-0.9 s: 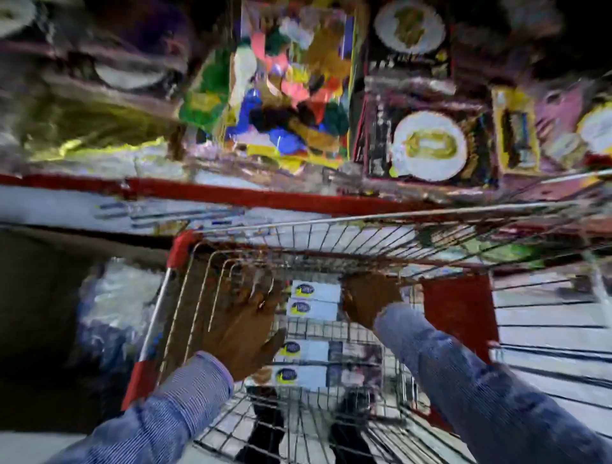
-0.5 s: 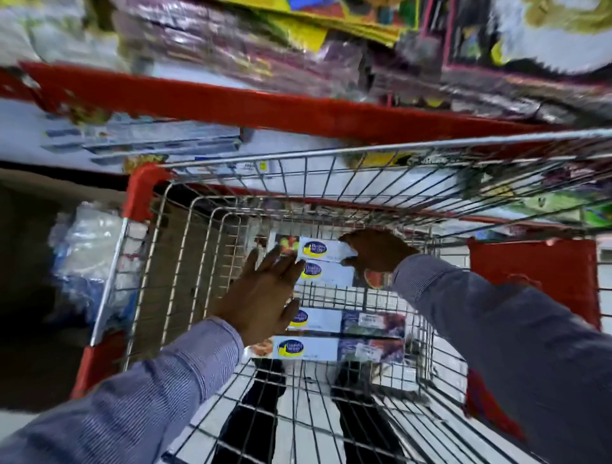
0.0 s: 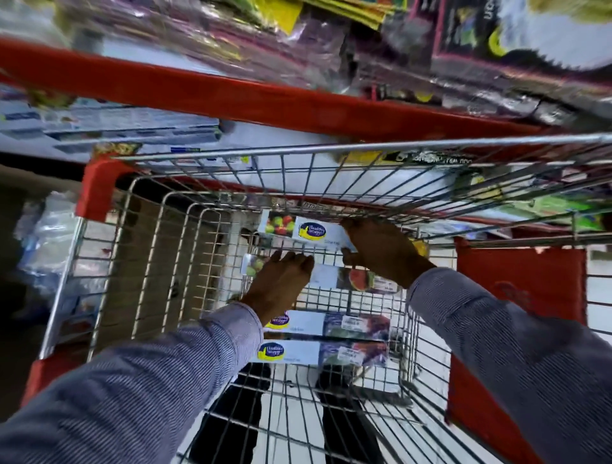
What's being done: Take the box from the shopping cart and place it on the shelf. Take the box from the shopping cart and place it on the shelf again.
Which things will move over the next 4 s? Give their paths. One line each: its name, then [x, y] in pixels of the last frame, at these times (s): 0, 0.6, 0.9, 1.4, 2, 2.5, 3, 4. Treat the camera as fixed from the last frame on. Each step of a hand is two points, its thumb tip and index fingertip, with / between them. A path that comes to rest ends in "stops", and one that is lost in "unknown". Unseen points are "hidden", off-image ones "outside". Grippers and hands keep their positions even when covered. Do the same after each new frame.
white cling film box with fruit print: [330, 234] [373, 191] hidden hidden hidden hidden hidden hidden
white cling film box with fruit print: [320, 276] [330, 314] hidden hidden hidden hidden hidden hidden
left hand: [280, 284]/[299, 265] [256, 405]/[281, 297] unknown
right hand: [350, 259]/[352, 231] [403, 262]/[413, 162] unknown

